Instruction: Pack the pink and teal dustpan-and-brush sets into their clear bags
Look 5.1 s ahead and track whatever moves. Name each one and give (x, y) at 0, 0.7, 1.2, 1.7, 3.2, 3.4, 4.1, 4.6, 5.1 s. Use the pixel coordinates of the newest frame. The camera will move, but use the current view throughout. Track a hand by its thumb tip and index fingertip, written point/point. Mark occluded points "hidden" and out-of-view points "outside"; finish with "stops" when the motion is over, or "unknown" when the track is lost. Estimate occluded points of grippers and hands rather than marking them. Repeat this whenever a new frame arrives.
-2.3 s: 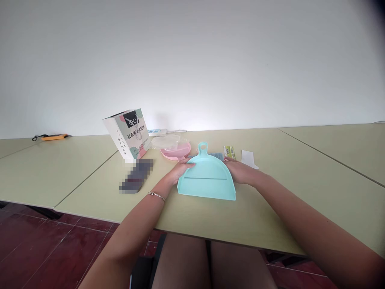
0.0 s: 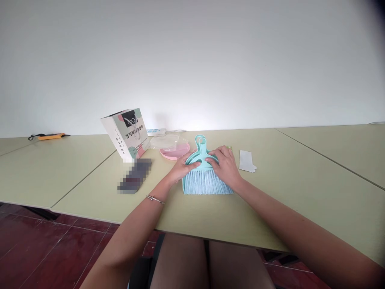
teal dustpan: (205, 170) (203, 172) (200, 171) (200, 171) (203, 170) (204, 170) (200, 169) (200, 165) (199, 158)
teal hand brush: (205, 172) (202, 174) (199, 173) (199, 173) (203, 172) (203, 172) (199, 166) (199, 164) (198, 155)
colorful paper label: (247, 161) (247, 161) (247, 161) (247, 161) (244, 159) (241, 152) (200, 175) (200, 174) (203, 164)
left hand: (202, 162)/(200, 152) (198, 161)/(197, 158) (198, 154)/(197, 160) (198, 155)/(196, 161) (196, 161)/(196, 154) (196, 161)/(196, 153) (196, 159)/(197, 156) (197, 158)/(196, 158) (196, 160)/(192, 150)
right hand: (207, 157)/(208, 156) (206, 159)/(204, 160) (203, 160)/(201, 159) (204, 160)/(203, 161) (250, 166)/(243, 161) (242, 156)/(242, 155) (205, 172)/(204, 174) (202, 171)/(203, 171) (205, 163)/(215, 148)

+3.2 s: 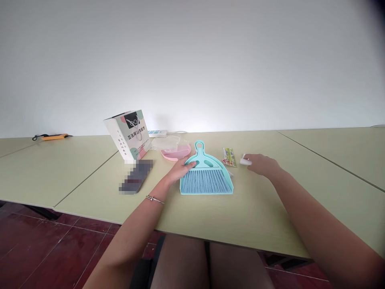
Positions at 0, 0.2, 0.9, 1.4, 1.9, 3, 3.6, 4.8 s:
teal dustpan: (205, 171) (206, 171) (201, 170) (202, 166) (201, 159) (228, 145) (226, 146) (229, 148)
teal hand brush: (205, 173) (205, 173) (201, 167) (201, 165) (200, 156) (227, 142) (225, 143) (228, 145)
colorful paper label: (246, 161) (243, 153) (202, 176) (202, 175) (206, 165) (233, 149) (231, 149) (234, 150)
clear plastic bag: (165, 144) (165, 144) (165, 144) (165, 144) (165, 144) (165, 144) (166, 142) (173, 153)
pink dustpan: (176, 153) (176, 153) (176, 153) (176, 153) (176, 153) (176, 153) (176, 153) (174, 164)
left hand: (198, 162)/(198, 155) (198, 162)/(198, 154) (198, 160)/(199, 157) (199, 159)/(198, 159) (198, 161)/(193, 151) (178, 154)/(179, 159) (181, 152)/(179, 155) (170, 147)/(169, 155)
right hand: (252, 168)/(245, 163) (244, 157)/(244, 156) (207, 173)/(206, 175) (204, 172)/(205, 172) (207, 164)/(217, 149) (230, 148)/(235, 143) stops

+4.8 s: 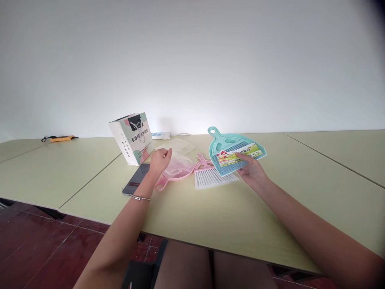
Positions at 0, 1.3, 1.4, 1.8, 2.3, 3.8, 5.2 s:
teal dustpan: (233, 152) (216, 164) (215, 162) (214, 174) (214, 167) (202, 169) (206, 157)
teal hand brush: (232, 149) (214, 160) (213, 159) (212, 172) (213, 162) (199, 165) (205, 155)
colorful paper label: (239, 154) (224, 164) (224, 162) (222, 172) (219, 169) (220, 166) (208, 167)
clear plastic bag: (176, 157) (183, 148) (182, 142) (182, 154) (188, 153) (194, 157) (206, 151)
pink dustpan: (177, 169) (167, 169) stops
left hand: (173, 150)/(172, 158) (193, 163)/(199, 156) (193, 162)/(198, 154) (197, 164)/(204, 154) (199, 169)/(213, 163) (215, 171)/(218, 155) (198, 161)/(195, 155)
right hand: (235, 154)/(239, 149) (220, 162)/(219, 158) (220, 161)/(220, 157) (217, 168)/(215, 164) (217, 166)/(216, 161) (208, 170)/(209, 165) (220, 167)/(231, 169)

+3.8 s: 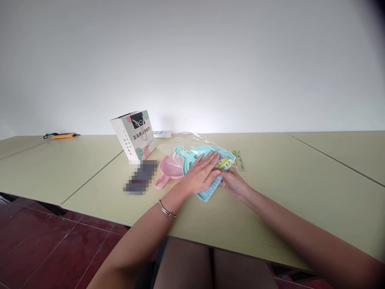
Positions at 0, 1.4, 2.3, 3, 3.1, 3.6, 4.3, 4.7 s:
teal dustpan: (205, 167) (211, 156) (216, 156) (218, 155) (220, 152) (218, 149) (213, 149) (213, 150)
teal hand brush: (201, 163) (211, 154) (217, 154) (219, 152) (221, 149) (219, 147) (214, 147) (215, 147)
colorful paper label: (223, 165) (216, 166) (220, 162) (222, 156) (223, 153) (220, 152) (212, 154) (212, 154)
clear plastic bag: (197, 155) (211, 149) (216, 152) (218, 153) (220, 150) (218, 148) (213, 150) (214, 151)
left hand: (218, 170)/(220, 154) (201, 159)/(197, 154) (198, 161)/(201, 159) (200, 157)/(200, 163) (199, 159)/(197, 152) (203, 165)/(202, 156) (194, 153)/(193, 156) (193, 152)/(191, 161)
right hand: (211, 169)/(211, 164) (222, 166)/(234, 169) (222, 161)/(222, 158) (224, 159)/(226, 158) (227, 157)/(229, 156) (225, 155)/(225, 156) (216, 180)/(221, 151) (222, 159)/(226, 166)

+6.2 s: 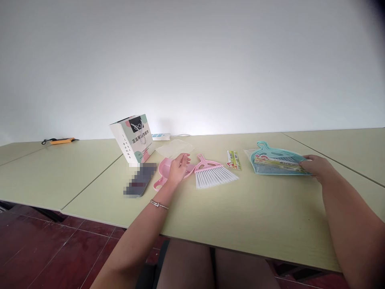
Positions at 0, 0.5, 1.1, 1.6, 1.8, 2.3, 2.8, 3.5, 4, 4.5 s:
pink dustpan: (170, 169) (170, 169) (179, 169) (210, 170) (210, 173) (221, 155) (197, 160) (198, 161) (199, 164) (186, 157)
pink brush with white bristles: (212, 173) (212, 173) (212, 173) (212, 173) (212, 173) (212, 173) (219, 179) (220, 182) (223, 187) (225, 195)
left hand: (187, 154)/(190, 157) (182, 156)/(186, 159) (163, 168)/(163, 164) (190, 153)/(199, 146) (194, 155)/(202, 147) (190, 149)/(194, 150) (177, 148)/(182, 151) (178, 148)/(183, 152) (181, 149)/(186, 152) (168, 148)/(174, 149)
right hand: (297, 160)/(298, 160) (250, 151)/(249, 149) (221, 166)/(222, 165) (216, 164)/(215, 156) (214, 164)/(213, 164) (232, 151)/(229, 150) (216, 166)/(219, 161) (216, 172)/(213, 173) (222, 173)/(225, 172) (220, 178)/(219, 176)

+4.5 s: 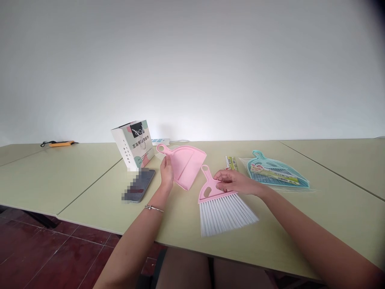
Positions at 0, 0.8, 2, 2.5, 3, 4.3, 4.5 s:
colorful paper label: (232, 164) (232, 164) (232, 164) (232, 164) (232, 164) (224, 166) (230, 167)
pink dustpan: (185, 165) (203, 189) (210, 194) (206, 195) (204, 197) (202, 193) (201, 190)
pink brush with white bristles: (221, 202) (212, 181) (210, 192) (205, 195) (203, 196) (201, 192) (201, 189)
left hand: (168, 154)/(173, 155) (197, 161)/(205, 168) (206, 177)/(206, 179) (203, 172)/(201, 180) (203, 173)/(202, 180) (201, 172)/(196, 179) (197, 170)/(195, 176)
right hand: (218, 185)/(217, 183) (218, 167)/(213, 163) (211, 173)/(208, 174) (207, 177)/(204, 181) (206, 178)/(207, 184) (233, 177)/(226, 171) (236, 174)/(229, 168)

